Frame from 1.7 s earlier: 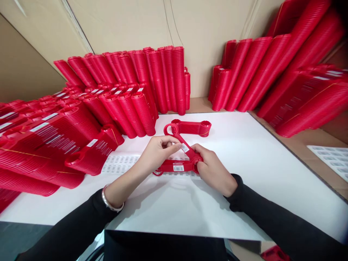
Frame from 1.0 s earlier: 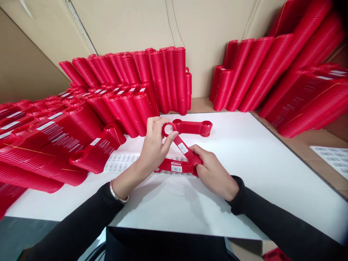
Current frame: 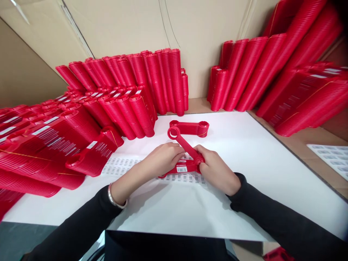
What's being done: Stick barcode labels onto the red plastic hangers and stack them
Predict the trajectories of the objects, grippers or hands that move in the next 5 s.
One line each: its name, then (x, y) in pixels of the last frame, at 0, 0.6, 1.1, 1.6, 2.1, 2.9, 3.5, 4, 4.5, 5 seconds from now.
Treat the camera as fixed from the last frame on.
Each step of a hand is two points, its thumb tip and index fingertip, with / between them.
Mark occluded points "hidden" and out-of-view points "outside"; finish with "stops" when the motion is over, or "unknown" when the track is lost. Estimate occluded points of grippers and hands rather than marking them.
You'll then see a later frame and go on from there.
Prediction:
bunch of red plastic hangers: (183, 162) (183, 163) (179, 163) (179, 164) (180, 163) (179, 162) (187, 163) (187, 169) stops
small barcode sticker: hidden hidden (184, 149) (185, 149) (186, 148) (184, 149) (187, 160) hidden hidden hidden
left hand: (182, 153)/(186, 158) (184, 156)/(186, 159) (183, 147)/(183, 152) (183, 146)/(183, 150) (184, 149)/(182, 148) (166, 131)/(170, 126) (182, 147)/(181, 148) (188, 160)/(190, 164) (190, 151)/(191, 156) (193, 148)/(192, 153)
right hand: (203, 165)/(192, 159) (201, 164)/(191, 160) (199, 164)/(192, 161) (199, 164)/(193, 161) (198, 165)/(194, 162) (199, 165)/(188, 160) (209, 166)/(198, 160) (209, 172)/(196, 165) (210, 169)/(200, 163) (210, 169)/(198, 161)

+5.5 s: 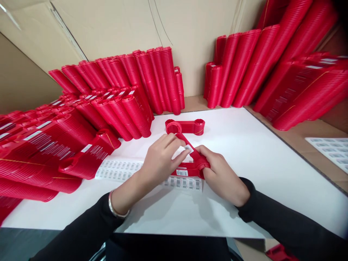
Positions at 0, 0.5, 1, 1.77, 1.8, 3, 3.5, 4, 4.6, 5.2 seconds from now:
bunch of red plastic hangers: (184, 165) (182, 167) (185, 165) (188, 179) (188, 179) (188, 172) (188, 172) (190, 172) (189, 170) (194, 166)
left hand: (189, 150)/(186, 148) (181, 136)/(175, 124) (166, 143)/(174, 144) (188, 171)/(194, 173) (187, 171)/(195, 174) (196, 154)/(191, 159) (192, 153)/(190, 155) (197, 153)/(184, 138) (171, 137)/(176, 131) (186, 147)/(185, 146)
right hand: (206, 168)/(195, 161) (204, 169)/(197, 165) (209, 169)/(196, 162) (214, 179)/(199, 172) (214, 179)/(199, 172) (213, 174)/(201, 167) (214, 176)/(202, 168) (214, 177)/(199, 168) (216, 175)/(201, 165) (220, 171)/(206, 160)

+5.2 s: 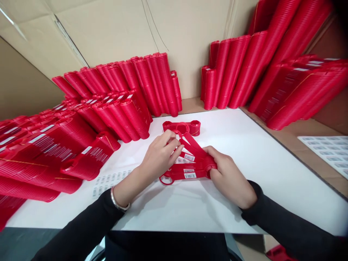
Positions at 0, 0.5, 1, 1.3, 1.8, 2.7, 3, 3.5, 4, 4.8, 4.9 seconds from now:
bunch of red plastic hangers: (188, 165) (191, 165) (193, 162) (193, 162) (191, 163) (193, 164) (189, 169) (190, 167) (186, 183) (157, 204) (155, 207)
long strip of barcode labels: (144, 173) (144, 173) (149, 171) (149, 167) stops
small barcode sticker: hidden hidden hidden hidden (199, 149) (196, 148) (196, 149) (189, 154) hidden hidden hidden
left hand: (180, 147)/(180, 147) (183, 155)/(191, 146) (190, 150)/(188, 150) (192, 150)/(190, 152) (198, 147)/(196, 151) (198, 149)/(189, 145) (195, 145)/(182, 126) (178, 146)/(179, 147) (176, 217)/(181, 184) (144, 230)/(151, 198) (139, 216)/(148, 206)
right hand: (212, 170)/(200, 159) (217, 169)/(204, 158) (217, 168)/(203, 156) (217, 167)/(204, 157) (216, 168)/(203, 157) (216, 170)/(200, 157) (215, 174)/(199, 159) (217, 171)/(197, 154) (211, 179)/(192, 167) (189, 197)/(164, 192) (187, 197)/(163, 191)

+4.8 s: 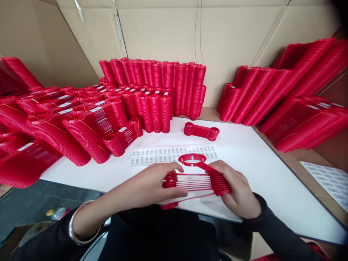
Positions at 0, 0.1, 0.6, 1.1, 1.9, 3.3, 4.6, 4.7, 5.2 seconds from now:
bunch of red plastic hangers: (195, 181) (193, 183) (192, 186) (193, 185) (196, 183) (217, 170) (232, 168) (229, 170) (234, 168)
long strip of barcode labels: (173, 155) (173, 155) (173, 155) (173, 155) (173, 155) (186, 161) (191, 148) (188, 147) (191, 146)
left hand: (189, 195)/(185, 177) (185, 184)/(182, 183) (192, 215)/(190, 182) (186, 190)/(178, 192) (175, 202)/(179, 171) (215, 156)/(212, 153) (192, 149)/(186, 147) (189, 148)/(182, 145) (182, 146)/(173, 143)
right hand: (219, 182)/(206, 171) (219, 181)/(206, 171) (215, 185)/(198, 175) (218, 190)/(196, 177) (223, 185)/(209, 173) (232, 171)/(219, 154) (241, 166)/(230, 150) (242, 166)/(231, 151) (242, 163)/(234, 149)

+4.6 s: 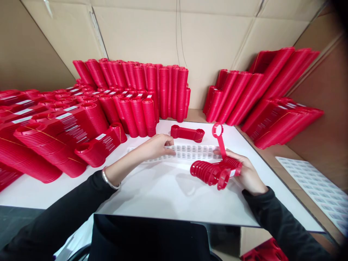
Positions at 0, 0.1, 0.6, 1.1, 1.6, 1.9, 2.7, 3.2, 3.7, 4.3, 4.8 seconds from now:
bunch of red plastic hangers: (216, 170) (214, 173) (218, 170) (223, 165) (224, 165) (226, 163) (242, 154) (244, 154) (246, 154) (242, 153) (223, 155)
long strip of barcode labels: (177, 152) (173, 152) (177, 150) (180, 150) (181, 152) (184, 151) (196, 148) (197, 145) (199, 145) (198, 146) (193, 151)
left hand: (177, 154)/(171, 151) (174, 153)/(167, 150) (167, 150)/(158, 148) (164, 151)/(155, 149) (162, 152)/(151, 150) (159, 152)/(154, 150) (155, 147)/(148, 145) (158, 140)/(156, 140) (161, 140)/(160, 140) (162, 142)/(160, 143) (155, 141)/(158, 141)
right hand: (225, 167)/(214, 152) (225, 167)/(214, 153) (225, 165)/(217, 151) (229, 163)/(223, 149) (231, 163)/(224, 150) (233, 163)/(227, 149) (246, 155)/(244, 144) (247, 156)/(245, 145) (248, 156)/(246, 146) (246, 158)/(242, 146) (239, 162)/(224, 150)

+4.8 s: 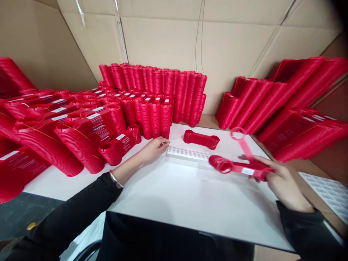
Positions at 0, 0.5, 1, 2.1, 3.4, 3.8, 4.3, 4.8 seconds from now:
bunch of red plastic hangers: (241, 165) (175, 162) (175, 160) (178, 160) (178, 162) (179, 162) (180, 162) (177, 167)
long strip of barcode labels: (209, 158) (212, 161) (206, 152) (213, 150) stops
left hand: (170, 145)/(172, 145) (171, 153)/(172, 150) (172, 150)/(172, 151) (186, 146)/(184, 147) (186, 147)/(185, 148) (186, 147)/(185, 148) (187, 150)/(184, 145) (180, 141)/(176, 131)
right hand: (260, 174)/(242, 160) (193, 165)/(183, 160) (191, 163)/(183, 160) (195, 163)/(188, 161) (195, 165)/(185, 159) (195, 166)/(184, 158) (197, 167)/(185, 159) (198, 169)/(183, 161)

